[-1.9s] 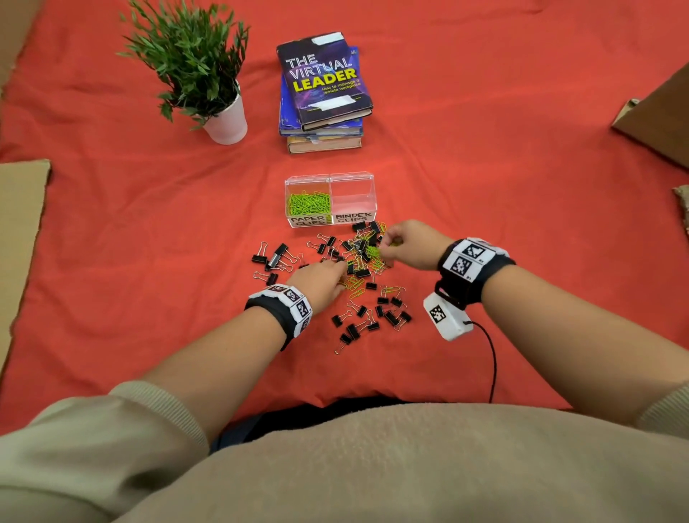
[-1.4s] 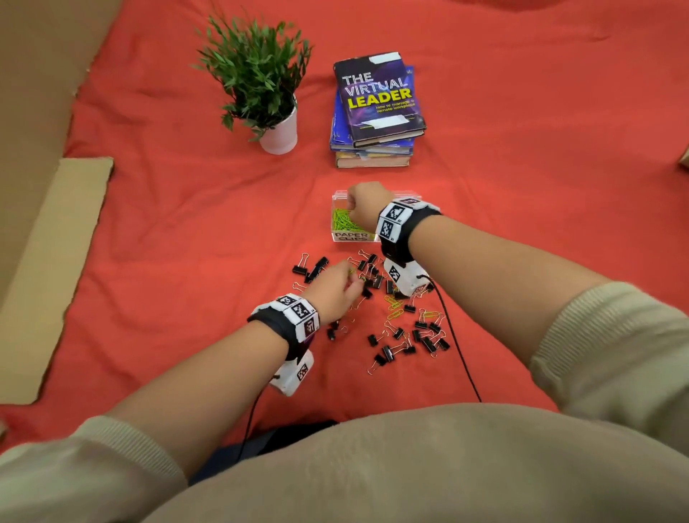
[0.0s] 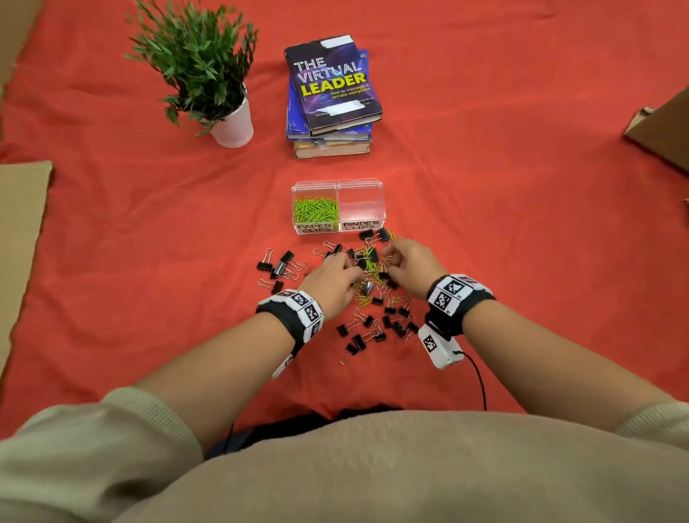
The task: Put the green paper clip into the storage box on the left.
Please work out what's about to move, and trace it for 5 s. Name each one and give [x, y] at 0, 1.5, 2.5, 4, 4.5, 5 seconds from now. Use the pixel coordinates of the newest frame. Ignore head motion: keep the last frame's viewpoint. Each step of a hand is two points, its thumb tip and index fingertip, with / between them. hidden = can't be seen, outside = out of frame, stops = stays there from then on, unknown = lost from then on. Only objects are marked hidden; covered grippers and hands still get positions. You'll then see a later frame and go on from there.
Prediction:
bunch of green paper clips: hidden hidden hidden hidden [385, 275] [369, 211]
left hand: [356, 290]/[363, 277] [330, 250]/[341, 254] [338, 273]/[334, 272] [322, 274]/[323, 266] [370, 269]/[350, 258] [350, 276]/[343, 263]
right hand: [393, 268]/[382, 256] [426, 247]/[414, 246] [409, 261]/[410, 263] [373, 281]/[389, 260] [388, 279]/[395, 286] [363, 209]/[366, 218]

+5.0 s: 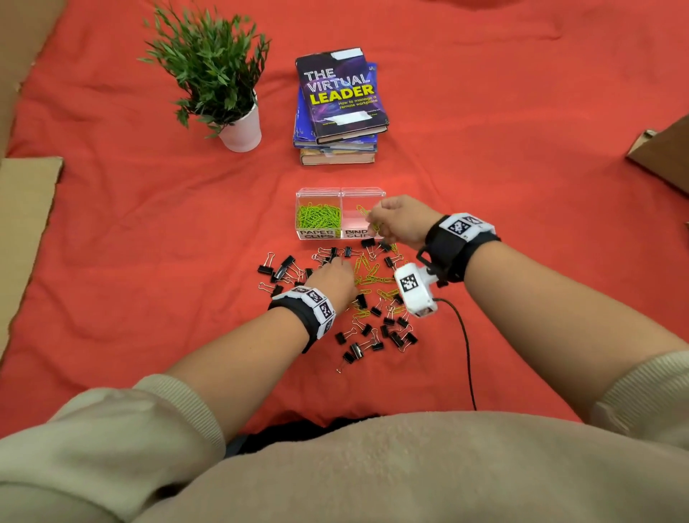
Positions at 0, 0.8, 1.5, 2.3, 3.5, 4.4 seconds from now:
left hand: [351, 283]/[344, 270] [314, 207]/[315, 205] [309, 257]/[316, 249] [301, 259]/[307, 247] [361, 278]/[350, 269] [356, 264]/[361, 259]
right hand: [367, 217]/[369, 227] [410, 216]/[407, 218] [398, 242]/[395, 237] [413, 256]/[409, 252] [406, 281]/[419, 289] [413, 265]/[422, 274]

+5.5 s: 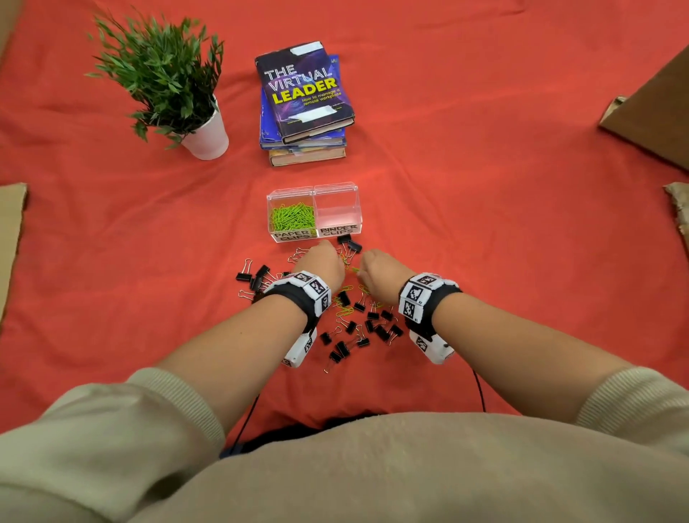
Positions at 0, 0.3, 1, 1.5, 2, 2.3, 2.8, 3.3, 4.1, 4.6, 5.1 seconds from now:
bunch of green paper clips: hidden [389, 248] [386, 269] [372, 271] [359, 274] [351, 276] hidden hidden [367, 277] hidden hidden
left hand: [338, 255]/[327, 255] [347, 257]/[331, 254] [333, 264]/[328, 265] [295, 261]/[315, 259] [313, 298]/[300, 294] [298, 300]/[293, 294] [298, 293]/[294, 291] [303, 297]/[298, 293] [310, 279]/[319, 278] [348, 308]/[344, 305] [343, 310]/[340, 305]
right hand: [359, 271]/[363, 273] [373, 253]/[379, 255] [367, 249]/[369, 265] [362, 254]/[364, 265] [352, 290]/[354, 294] [357, 275]/[352, 277] [341, 306]/[340, 292] [350, 267]/[348, 274] [351, 266]/[352, 273] [381, 280]/[386, 283] [375, 290]/[379, 283]

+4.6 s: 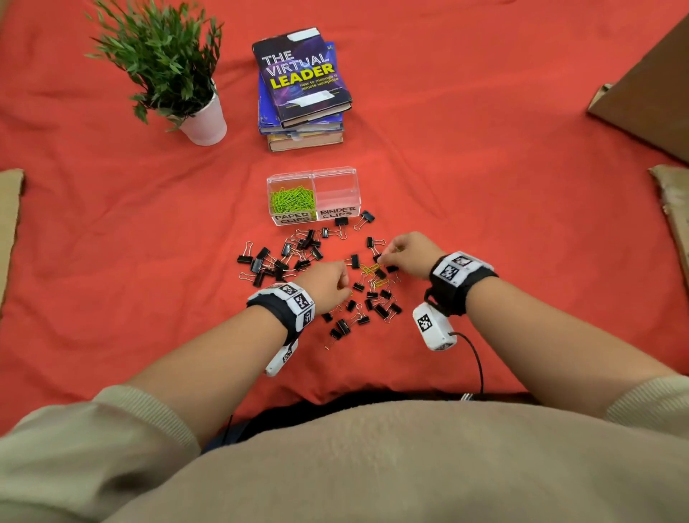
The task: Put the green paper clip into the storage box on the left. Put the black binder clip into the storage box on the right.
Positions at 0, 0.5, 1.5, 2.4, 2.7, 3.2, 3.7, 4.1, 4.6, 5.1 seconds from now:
left hand: [348, 288]/[344, 285] [344, 289]/[340, 285] [370, 282]/[361, 279] [380, 275]/[380, 269] [315, 263]/[311, 266] [264, 206]/[264, 211] [284, 198]/[294, 188] [271, 202]/[273, 206] stops
right hand: [380, 259]/[385, 263] [374, 270]/[378, 264] [373, 267]/[391, 271] [388, 231]/[393, 240] [332, 193]/[328, 203] [299, 187]/[277, 186] [361, 187]/[345, 186] [335, 189]/[332, 192] [338, 187]/[339, 193] [290, 191]/[296, 197]

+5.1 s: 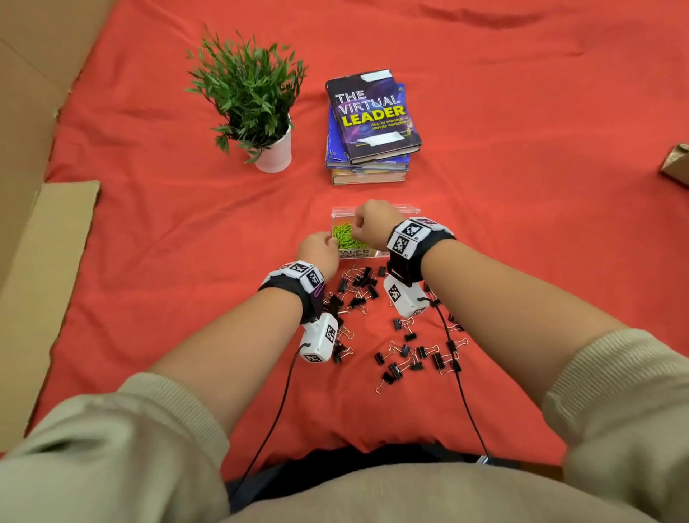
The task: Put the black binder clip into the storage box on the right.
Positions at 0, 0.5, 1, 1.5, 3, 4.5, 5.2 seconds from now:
left hand: [332, 239]/[336, 239] [340, 315]/[331, 274] [340, 315]/[334, 298] [340, 312]/[338, 301] [360, 295]/[365, 280] [342, 309]/[346, 295] [340, 316]/[348, 303]
right hand: [357, 229]/[361, 235] [363, 304]/[345, 271] [378, 303]/[374, 301] [399, 233]/[395, 229] [411, 238]/[403, 230] [403, 254]/[407, 253] [408, 284]/[434, 247]

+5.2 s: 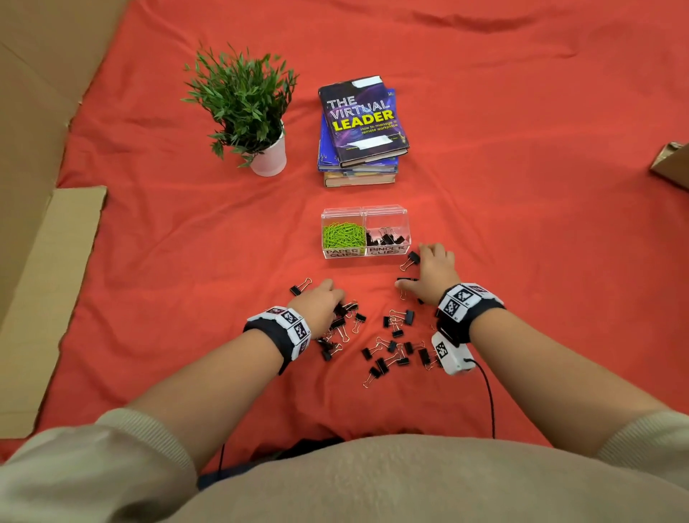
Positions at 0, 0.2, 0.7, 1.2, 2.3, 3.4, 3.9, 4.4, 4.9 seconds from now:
black binder clip: [413, 259] [400, 271] [381, 272] [381, 272] [401, 222] hidden hidden hidden hidden
black binder clip: [405, 281] [407, 283] [398, 268] hidden hidden hidden hidden hidden hidden
black binder clip: hidden hidden hidden hidden hidden [376, 328] [387, 235] hidden hidden
black binder clip: hidden hidden hidden hidden hidden hidden hidden [378, 263] [393, 240]
black binder clip: hidden hidden hidden hidden hidden [463, 305] [463, 305] [463, 305] [431, 314]
left hand: [329, 313]/[338, 301] [331, 313]/[334, 302] [330, 310]/[335, 301] [349, 310]/[336, 300] [376, 245]/[380, 238] [345, 330]/[342, 316] [339, 319]/[334, 312] [375, 264]/[372, 260] [391, 247]/[392, 233]
right hand: [395, 282]/[421, 246] [399, 289]/[409, 268] [397, 278]/[395, 269] [388, 229]/[381, 221] [404, 230]/[397, 218] [389, 329]/[386, 325] [391, 242]/[391, 239] [446, 272]/[434, 263] [435, 327]/[426, 309]

